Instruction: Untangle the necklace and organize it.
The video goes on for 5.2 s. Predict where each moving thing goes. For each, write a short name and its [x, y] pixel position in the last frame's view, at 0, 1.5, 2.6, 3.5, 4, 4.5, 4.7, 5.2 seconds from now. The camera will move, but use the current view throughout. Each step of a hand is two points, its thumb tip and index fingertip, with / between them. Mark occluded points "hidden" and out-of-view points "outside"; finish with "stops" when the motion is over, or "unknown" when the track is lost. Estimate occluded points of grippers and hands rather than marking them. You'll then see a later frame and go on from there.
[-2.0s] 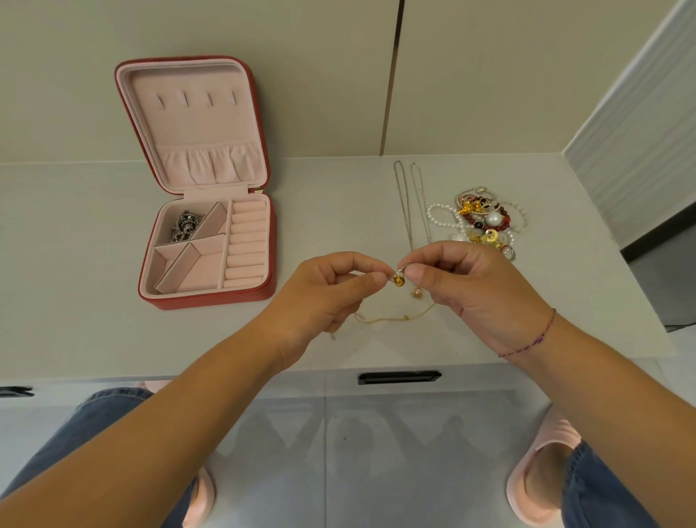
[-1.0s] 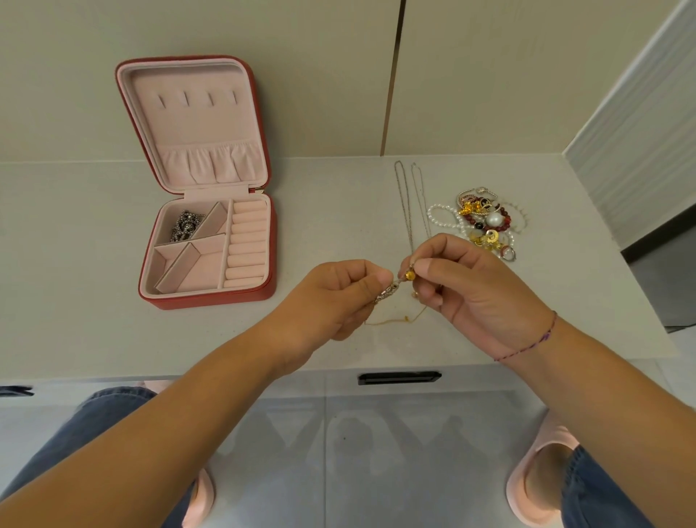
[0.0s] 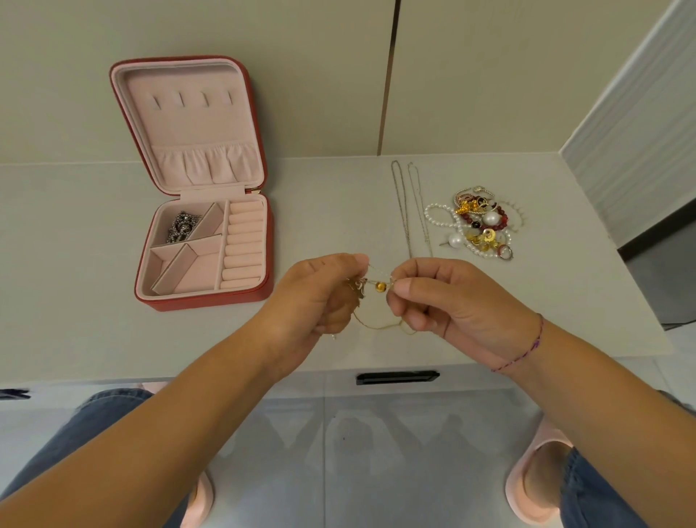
left hand: [367, 262]/[354, 288] [376, 275]/[374, 273] [360, 255]/[375, 252] [363, 258]/[365, 254] [360, 260]/[367, 258] [382, 284]/[389, 274] [382, 287]/[395, 270] [373, 287]/[385, 290]
right hand: [386, 289]/[391, 295] [406, 270]/[414, 267] [395, 294]/[374, 275] [385, 288]/[372, 274] [387, 280]/[379, 275] [390, 277]/[386, 273] [391, 276]/[387, 272] [393, 282]/[387, 274]

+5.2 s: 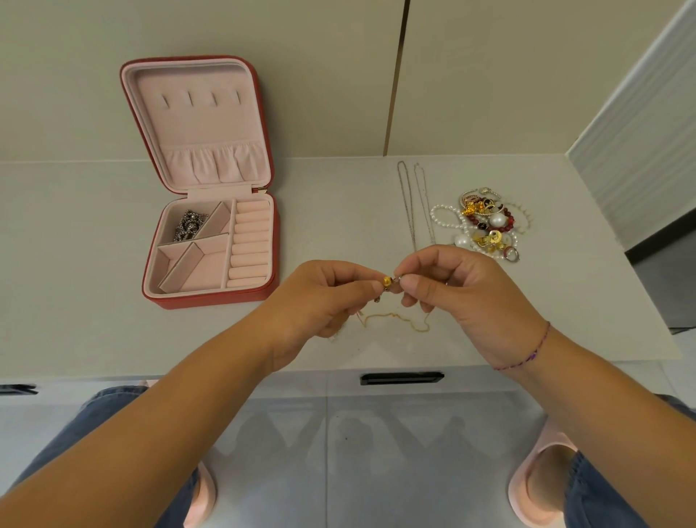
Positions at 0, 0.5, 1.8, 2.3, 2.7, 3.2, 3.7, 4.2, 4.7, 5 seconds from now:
left hand: [379, 288]/[392, 290] [384, 288]/[390, 290] [368, 255]/[376, 279] [374, 260]/[380, 287] [375, 270]/[378, 264] [368, 270]/[385, 255] [369, 262]/[384, 274] [380, 297]/[392, 287] [384, 293]/[400, 294] [375, 271]/[397, 281]
right hand: [400, 282]/[394, 274] [398, 289]/[389, 279] [401, 290]/[381, 281] [397, 294]/[383, 292] [404, 290]/[392, 289] [403, 271]/[380, 283] [400, 291]/[384, 291] [406, 273]/[396, 285] [418, 261]/[405, 271] [416, 269]/[395, 269]

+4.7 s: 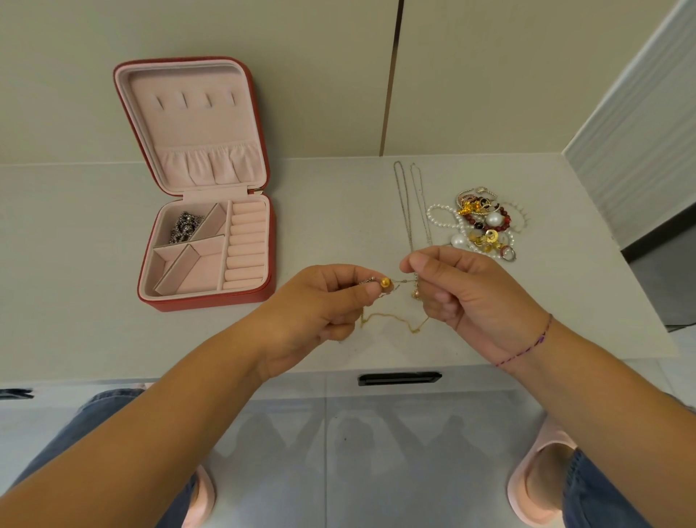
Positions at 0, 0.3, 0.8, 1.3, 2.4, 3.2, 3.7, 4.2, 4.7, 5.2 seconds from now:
tangled gold and silver chain necklaces: [387, 287] [390, 276] [383, 282] [380, 284] [389, 284] [384, 287] [378, 301] [378, 306] [380, 309] [373, 311]
left hand: [380, 293]/[395, 295] [370, 272]/[393, 282] [365, 259]/[388, 269] [355, 255]/[372, 271] [370, 279]/[381, 288] [377, 281]/[382, 288] [377, 280]/[384, 285] [378, 285]/[389, 286] [381, 291]/[390, 274] [372, 278]/[391, 273]
right hand: [413, 261]/[400, 271] [412, 269]/[391, 269] [397, 279]/[383, 286] [401, 265]/[380, 278] [406, 269]/[402, 279] [397, 274]/[393, 272] [380, 295]/[384, 289] [378, 292]/[384, 277] [386, 292]/[380, 286] [397, 276]/[384, 277]

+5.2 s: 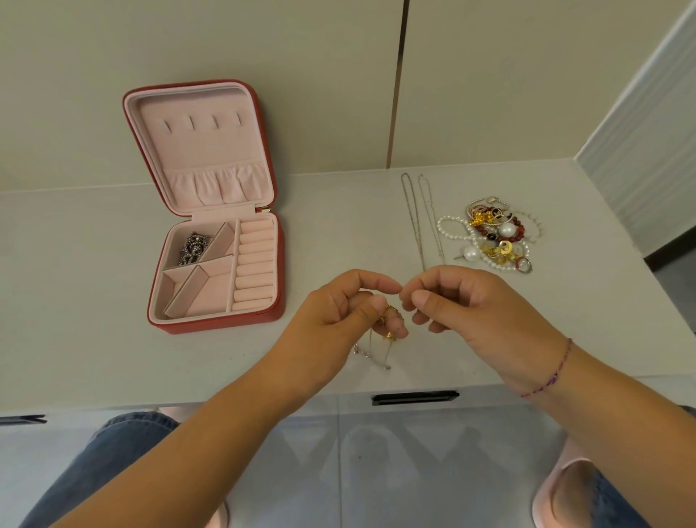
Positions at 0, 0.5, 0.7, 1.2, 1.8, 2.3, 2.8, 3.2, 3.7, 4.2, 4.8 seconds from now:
tangled gold and silver chain necklaces: [386, 332] [389, 334] [393, 327] [388, 312] [396, 325] [392, 330] [390, 319] [394, 320] [395, 319] [394, 319] [400, 322]
left hand: [384, 298]/[403, 292] [394, 302]/[409, 287] [392, 303]/[404, 281] [349, 272]/[368, 259] [384, 290]/[404, 310] [387, 280]/[412, 301] [384, 292]/[400, 286] [397, 304]/[408, 298] [390, 289]/[400, 304] [375, 284]/[391, 270] [401, 305]/[403, 300]
right hand: [410, 295]/[396, 297] [394, 306]/[389, 324] [398, 303]/[394, 306] [431, 271]/[425, 283] [430, 269]/[410, 277] [414, 287]/[381, 295] [406, 301]/[406, 325] [406, 300]/[391, 289] [411, 286]/[409, 279] [403, 294]/[408, 286] [412, 298]/[407, 284]

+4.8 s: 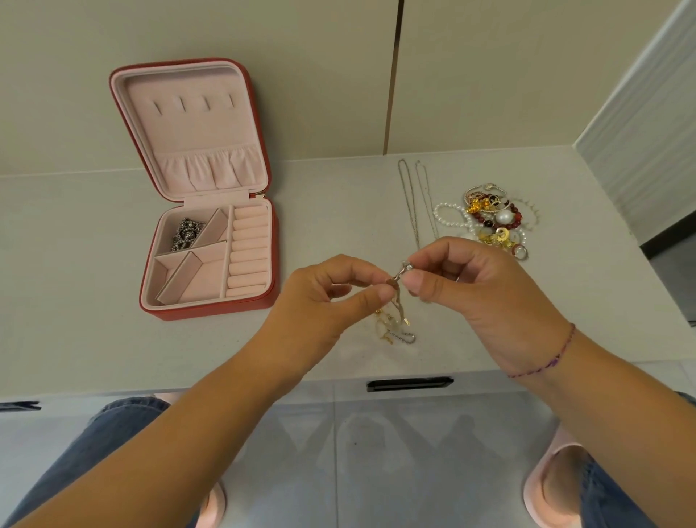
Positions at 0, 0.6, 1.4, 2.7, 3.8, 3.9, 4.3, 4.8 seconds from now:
tangled gold and silver chain necklaces: [395, 306] [388, 303] [385, 306] [393, 275] [376, 279] [363, 275] [365, 296] [378, 282]
left hand: [396, 289]/[398, 285] [386, 270]/[397, 276] [381, 275]/[394, 279] [343, 268]/[363, 278] [291, 219]/[310, 250] [289, 218]/[314, 239] [315, 269]/[318, 229] [310, 243]/[317, 220]
right hand: [406, 282]/[402, 268] [417, 278]/[405, 270] [415, 274]/[406, 268] [462, 222]/[459, 219] [517, 206]/[518, 210] [520, 204]/[522, 207] [538, 194]/[550, 198] [588, 174]/[605, 186]

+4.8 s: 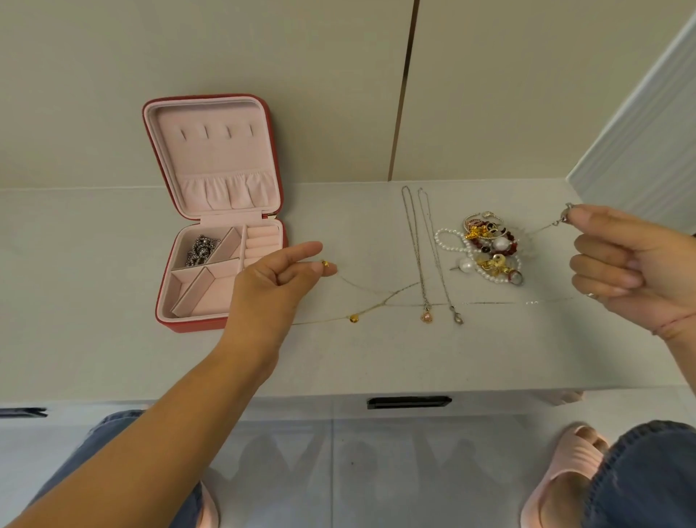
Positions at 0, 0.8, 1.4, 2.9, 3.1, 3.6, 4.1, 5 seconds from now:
tangled gold and silver chain necklaces: [383, 303] [389, 325] [393, 330] [388, 326] [385, 324] [391, 314] [388, 310] [398, 304]
left hand: [320, 264]/[328, 243] [326, 272]/[333, 258] [342, 296]/[346, 281] [369, 291]/[382, 295] [364, 284]/[376, 290] [364, 274]/[381, 288] [367, 272]/[384, 289] [389, 294]/[390, 284]
right hand: [575, 212]/[590, 223] [560, 285]/[536, 275] [509, 316]/[507, 320] [388, 332]/[386, 333] [391, 319]/[387, 325] [404, 300]/[391, 308] [408, 295]/[399, 306] [423, 281]/[410, 285]

